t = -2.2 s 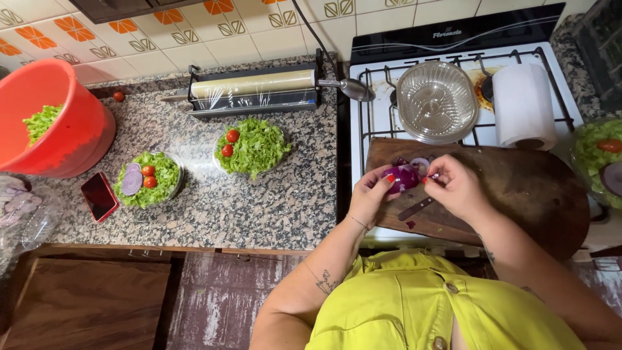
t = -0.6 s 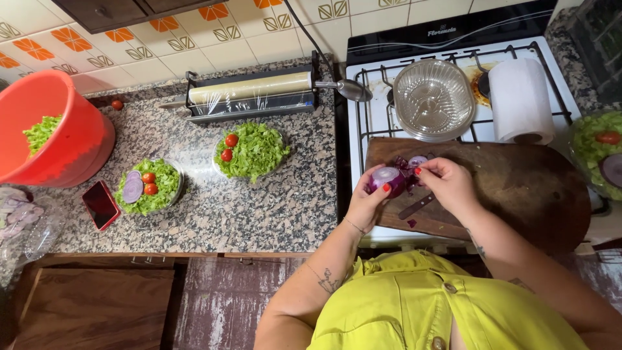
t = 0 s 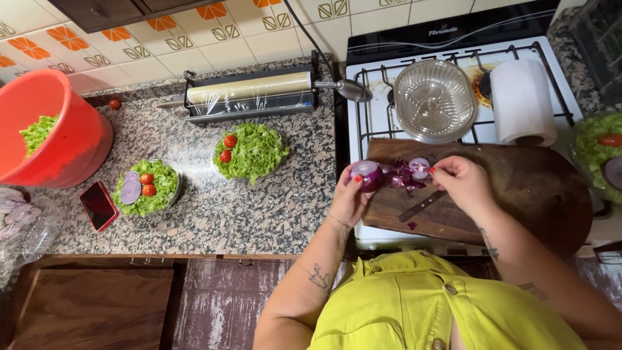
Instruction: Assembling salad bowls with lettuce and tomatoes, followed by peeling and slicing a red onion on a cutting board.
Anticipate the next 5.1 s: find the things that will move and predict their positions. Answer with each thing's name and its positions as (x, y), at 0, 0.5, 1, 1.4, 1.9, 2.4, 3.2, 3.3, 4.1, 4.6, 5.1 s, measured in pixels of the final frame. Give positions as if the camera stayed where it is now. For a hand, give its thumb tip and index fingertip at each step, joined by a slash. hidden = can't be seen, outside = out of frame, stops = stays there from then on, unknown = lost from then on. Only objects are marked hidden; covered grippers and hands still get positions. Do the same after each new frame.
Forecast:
red onion: (366, 176) (387, 176) (391, 192) (388, 191) (382, 182) (386, 183) (410, 182) (430, 174) (481, 195) stops
small wooden-handled knife: (426, 202) (426, 202) (426, 202) (426, 202) (426, 202) (426, 202) (426, 202) (426, 202) (455, 186) (466, 182) (465, 179)
left hand: (362, 176)/(362, 163) (384, 178)/(382, 163) (399, 211)/(391, 173) (396, 210)/(384, 175) (384, 181)/(377, 170) (394, 186)/(382, 171) (403, 158)/(402, 167) (417, 174)/(405, 172) (400, 212)/(406, 200) (406, 206)/(408, 199) (402, 203)/(402, 198)
right hand: (435, 174)/(434, 170) (407, 172)/(403, 166) (414, 174)/(414, 170) (426, 173)/(429, 166) (412, 186)/(406, 162) (402, 194)/(396, 169) (419, 199)/(414, 167) (440, 196)/(438, 163) (480, 211)/(483, 182) (479, 211)/(485, 181) (475, 211)/(480, 182)

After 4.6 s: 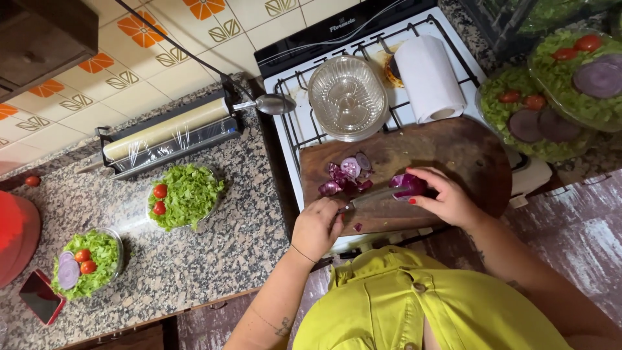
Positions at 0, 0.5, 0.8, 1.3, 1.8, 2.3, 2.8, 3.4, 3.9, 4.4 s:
small wooden-handled knife: (362, 201) (357, 200) (357, 201) (355, 202) (358, 200) (359, 197) (358, 197) (372, 189) (386, 206) (386, 207)
left hand: (342, 217)/(342, 209) (336, 216)/(335, 211) (339, 215)/(338, 210) (336, 216)/(332, 212) (340, 214)/(337, 210) (341, 212)/(336, 210) (341, 212)/(336, 211) (352, 208)/(357, 201) (367, 216)/(371, 211) (368, 218)/(371, 211)

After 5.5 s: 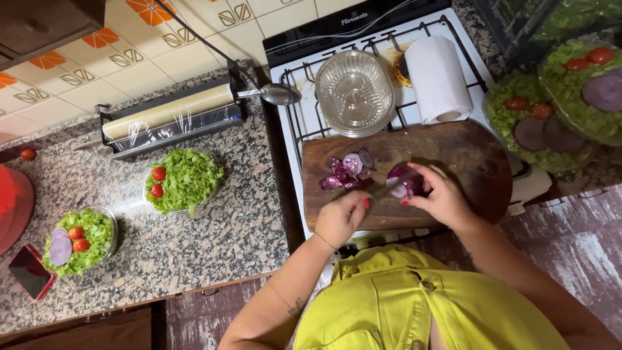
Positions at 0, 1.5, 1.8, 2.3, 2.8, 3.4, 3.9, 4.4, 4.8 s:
red onion: (405, 182) (398, 189) (395, 189) (394, 188) (397, 186) (367, 183) (355, 184) (344, 191) (327, 194)
small wooden-handled knife: (380, 192) (367, 204) (357, 203) (357, 203) (315, 165) (315, 190) stops
left hand: (364, 204)/(368, 197) (351, 208)/(354, 201) (344, 205)/(347, 198) (343, 207)/(348, 201) (314, 186)/(315, 173) (358, 178)/(359, 175) (355, 188)/(341, 175) (331, 196)/(333, 183) (307, 192)/(329, 183)
right hand: (406, 203)/(414, 166) (390, 216)/(397, 173) (388, 217)/(392, 174) (388, 218)/(392, 173) (393, 208)/(395, 171) (372, 201)/(371, 166) (369, 163)/(370, 166) (377, 158)/(379, 160) (383, 158)/(385, 155)

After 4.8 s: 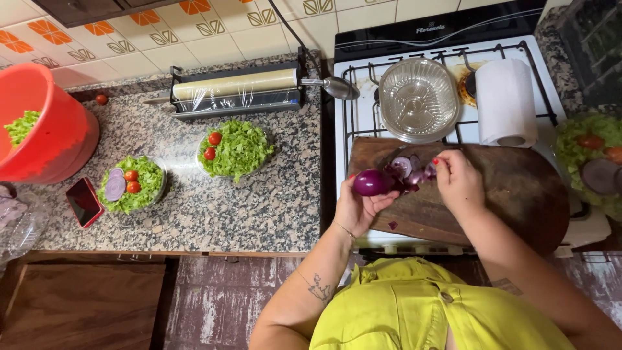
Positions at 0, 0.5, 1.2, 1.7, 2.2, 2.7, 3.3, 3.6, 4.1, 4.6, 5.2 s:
red onion: (373, 183) (368, 191) (376, 197) (375, 198) (356, 194) (483, 179) (486, 172) stops
small wooden-handled knife: (389, 158) (389, 158) (389, 158) (389, 158) (389, 158) (389, 158) (389, 158) (367, 164) (341, 150) (353, 171) (393, 160)
pile of red onion peels and trimmings: (404, 172) (404, 172) (404, 172) (404, 172) (404, 172) (404, 172) (411, 157) (384, 168) (375, 165) (380, 165) (385, 163)
left hand: (355, 176)/(378, 173) (357, 177)/(384, 185) (364, 179)/(380, 197) (366, 182)/(379, 198) (348, 176)/(365, 187) (496, 201)/(484, 162) (407, 166)/(401, 151) (359, 184)/(358, 168) (330, 180)/(334, 175) (342, 203)/(344, 197) (365, 192)/(363, 187)
right hand: (436, 161)/(438, 158) (420, 168)/(420, 165) (387, 215)/(389, 200) (392, 214)/(391, 200) (440, 169)/(429, 157) (494, 210)/(531, 189) (392, 224)/(412, 173) (378, 187)/(389, 145) (389, 168)/(400, 139) (427, 165)/(432, 146) (473, 188)/(514, 154)

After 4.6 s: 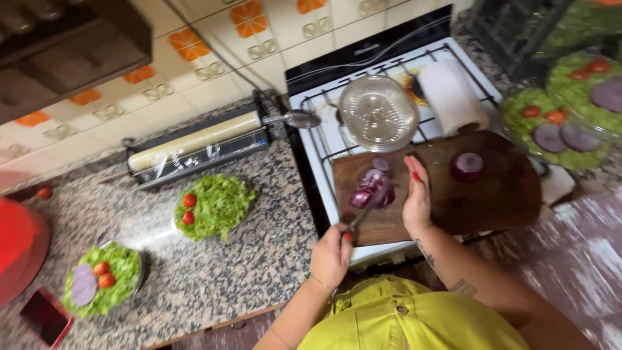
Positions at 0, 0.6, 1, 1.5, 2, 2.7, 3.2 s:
red onion: (466, 167) (469, 165) (457, 174) (454, 175) stops
small wooden-handled knife: (366, 208) (408, 186) (501, 190) (525, 169) (501, 170) (482, 163) (476, 178)
left hand: (349, 236)/(348, 230) (369, 220)/(364, 215) (430, 216)/(422, 204) (451, 214)/(440, 196) (444, 213)/(432, 190) (444, 207)/(429, 187) (440, 217)/(427, 195)
right hand: (416, 176)/(413, 157) (462, 185)/(486, 145) (459, 192)/(467, 157) (457, 187)/(459, 161) (455, 183)/(454, 156) stops

